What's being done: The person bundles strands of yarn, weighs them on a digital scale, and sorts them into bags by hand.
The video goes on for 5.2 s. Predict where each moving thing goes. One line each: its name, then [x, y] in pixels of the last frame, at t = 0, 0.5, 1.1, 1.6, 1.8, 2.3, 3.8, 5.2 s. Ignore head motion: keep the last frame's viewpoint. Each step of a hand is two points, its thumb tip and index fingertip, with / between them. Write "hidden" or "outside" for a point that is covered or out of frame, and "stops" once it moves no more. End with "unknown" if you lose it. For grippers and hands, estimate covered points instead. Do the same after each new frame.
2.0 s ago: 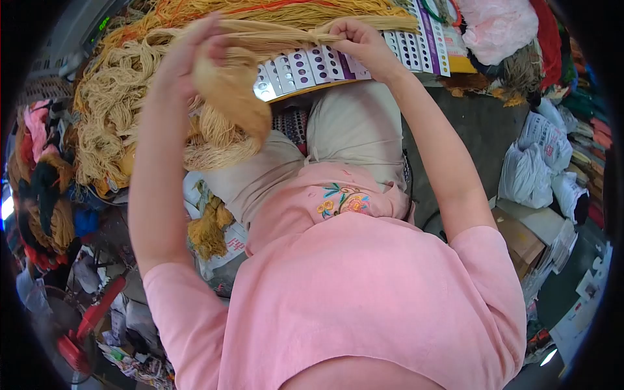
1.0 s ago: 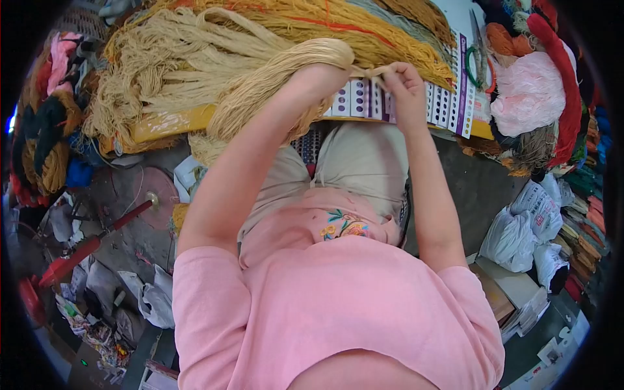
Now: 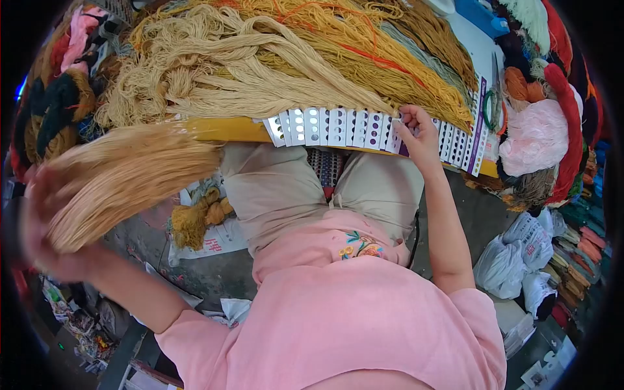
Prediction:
large beige yarn hank: [117, 180] [187, 170] [290, 181] [216, 189] [176, 185] [368, 116] [395, 110] [386, 112]
thin beige yarn bundle: hidden hidden hidden [432, 141] [504, 125] [496, 103] [481, 113] [474, 114]
white and purple punched card: [393, 135] [398, 135] [394, 131] [394, 131] [394, 131] [399, 136] [399, 137] [417, 143]
left hand: [34, 225]/[40, 182] [161, 184]/[185, 221] [285, 182]/[327, 197] [135, 173]/[141, 176] [93, 193]/[93, 189] [415, 128]/[413, 130] [408, 122]/[411, 108] [408, 118]/[406, 121]
right hand: [397, 127]/[402, 113] [400, 125]/[403, 114] [340, 179]/[320, 174] [526, 143]/[521, 141] [589, 188]/[589, 183] [430, 132]/[432, 131] [426, 137]/[430, 122] [438, 130]/[438, 123]

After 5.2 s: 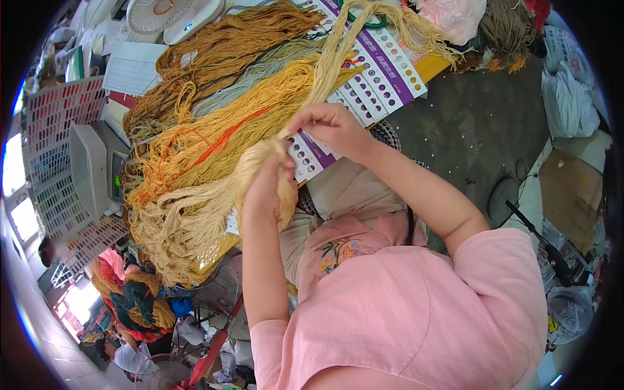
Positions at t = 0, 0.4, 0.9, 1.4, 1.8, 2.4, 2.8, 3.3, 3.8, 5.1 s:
large beige yarn hank: [258, 171] [257, 209] [217, 215] [224, 217] [192, 257] [193, 325] [232, 318] [249, 325] [236, 276] [230, 267]
thin beige yarn bundle: [336, 49] [330, 92] [240, 175] [242, 182] [199, 176] [199, 181] [199, 181] [199, 181] hidden hidden
white and purple punched card: [311, 154] [304, 160] [298, 166] [298, 169] [279, 176] [292, 163] stops
left hand: [281, 148]/[288, 145] [235, 164]/[245, 163] [223, 187]/[218, 175] [214, 185]/[218, 183] [129, 248]/[133, 238] [174, 346]/[167, 336] [212, 302]/[215, 307] [235, 314]/[244, 293] [195, 314]/[191, 311] [198, 295]/[197, 288]
right hand: [305, 132]/[294, 131] [295, 149]/[292, 143] [289, 147]/[284, 143] [291, 160]/[283, 138] [291, 165]/[277, 148] [310, 169]/[305, 167] [270, 264]/[260, 262] [282, 296]/[263, 291] unknown

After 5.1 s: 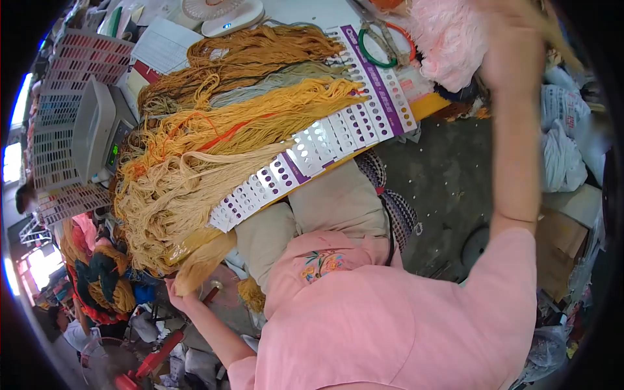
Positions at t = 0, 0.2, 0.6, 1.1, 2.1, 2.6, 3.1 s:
large beige yarn hank: [203, 263] [224, 237] [243, 182] [254, 172] [256, 166] [263, 155] [208, 216]
thin beige yarn bundle: [541, 29] [441, 58] [432, 69] [431, 71] [427, 87] [410, 95] [233, 161]
white and purple punched card: [288, 169] [288, 169] [309, 159] [315, 155] [307, 162] [319, 157] [310, 163]
left hand: [165, 283]/[166, 276] [209, 216]/[215, 211] [286, 167]/[288, 178] [304, 146]/[304, 153] [277, 151]/[283, 148] [282, 141]/[289, 138] [156, 173]/[166, 176]
right hand: outside [323, 117]/[324, 113] [321, 137]/[322, 132] [326, 135]/[325, 125] [320, 148]/[317, 133] [322, 135]/[317, 134] [317, 147]/[310, 142]

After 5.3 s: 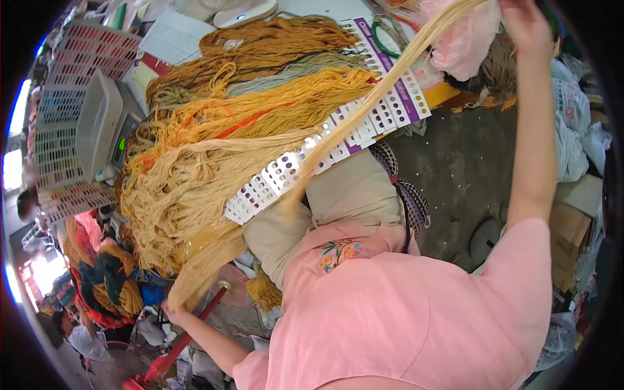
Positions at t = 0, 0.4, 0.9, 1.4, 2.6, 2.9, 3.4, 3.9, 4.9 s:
large beige yarn hank: [203, 268] [248, 200] [292, 144] [295, 137] [305, 130] [308, 132] [222, 197] [286, 140] [163, 306]
thin beige yarn bundle: [385, 86] [423, 52] [414, 60] [415, 62] [404, 59] [392, 68] [244, 144] [246, 133] [199, 151]
white and purple punched card: [327, 146] [327, 146] [338, 140] [336, 144] [344, 146] [339, 152] [334, 150] [341, 146] [334, 144]
left hand: [160, 303]/[160, 306] [248, 167]/[259, 159] [339, 124]/[338, 129] [334, 126]/[335, 126] [337, 127]/[338, 124] [323, 124]/[331, 123] [175, 164]/[175, 156] [319, 128]/[318, 132] [128, 330]/[124, 318]
right hand: [530, 4]/[521, 1] [368, 76]/[367, 78] [358, 118]/[359, 113] [351, 142]/[351, 120] [352, 113]/[343, 104] [337, 125]/[336, 121] [336, 128]/[331, 126] [345, 110]/[340, 110] [326, 135]/[324, 117]

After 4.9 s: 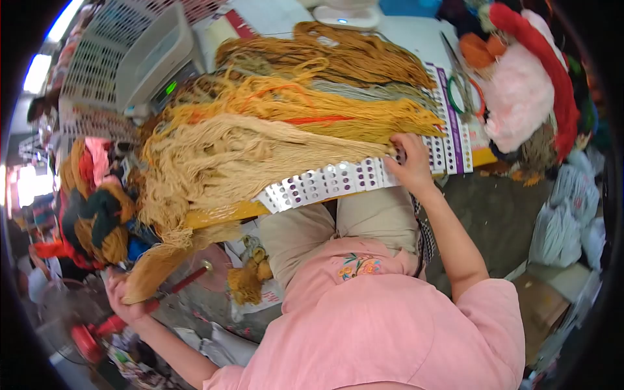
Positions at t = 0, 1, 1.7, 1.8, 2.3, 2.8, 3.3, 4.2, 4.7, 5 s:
large beige yarn hank: [156, 268] [215, 244] [239, 258] [245, 262] [261, 312] [258, 321] [223, 271] [180, 241] [181, 254] [178, 275]
thin beige yarn bundle: hidden hidden [165, 174] [175, 160] [202, 63] [126, 76] [121, 82] [125, 80] [125, 80] [130, 78]
left hand: [108, 281]/[108, 267] [214, 236]/[223, 214] [207, 282]/[209, 289] [225, 300]/[226, 300] [247, 356]/[249, 351] [235, 335]/[236, 336] [216, 291]/[219, 288] [176, 231]/[181, 211] [180, 246]/[183, 240] [180, 274]/[177, 264]
right hand: [388, 159]/[393, 144] [231, 229]/[233, 234] [156, 29]/[157, 40] outside unknown

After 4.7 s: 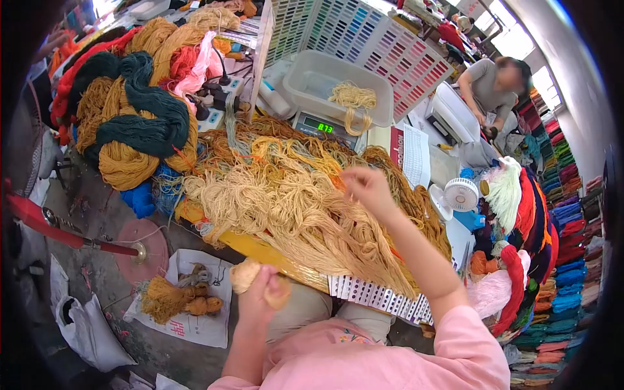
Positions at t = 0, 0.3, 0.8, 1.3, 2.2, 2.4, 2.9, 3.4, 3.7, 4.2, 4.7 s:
large beige yarn hank: [255, 280] [244, 299] [258, 271] [270, 288] [275, 299] [276, 299] [256, 315] [197, 365] [292, 359] [342, 349] [347, 345]
thin beige yarn bundle: [353, 99] [351, 99] [306, 200] [321, 213] [325, 228] [324, 229] [310, 243] [281, 274] [335, 275] [381, 304] [380, 300]
left hand: [264, 272]/[273, 270] [248, 299]/[256, 290] [289, 264]/[293, 257] [301, 280]/[299, 271] [305, 293]/[304, 288] [305, 293]/[305, 288] [237, 299]/[244, 306] [192, 366]/[195, 370] [274, 337]/[287, 354] [335, 331]/[354, 334] [351, 331]/[360, 312]
right hand: [347, 181]/[341, 177] [329, 145]/[335, 140] [304, 277]/[284, 259] [317, 290]/[299, 274] [325, 287]/[316, 289] [321, 293]/[313, 295] [324, 289]/[315, 290] [306, 268]/[310, 273] [307, 350]/[309, 346] [363, 343]/[361, 339] [359, 340]/[353, 340]

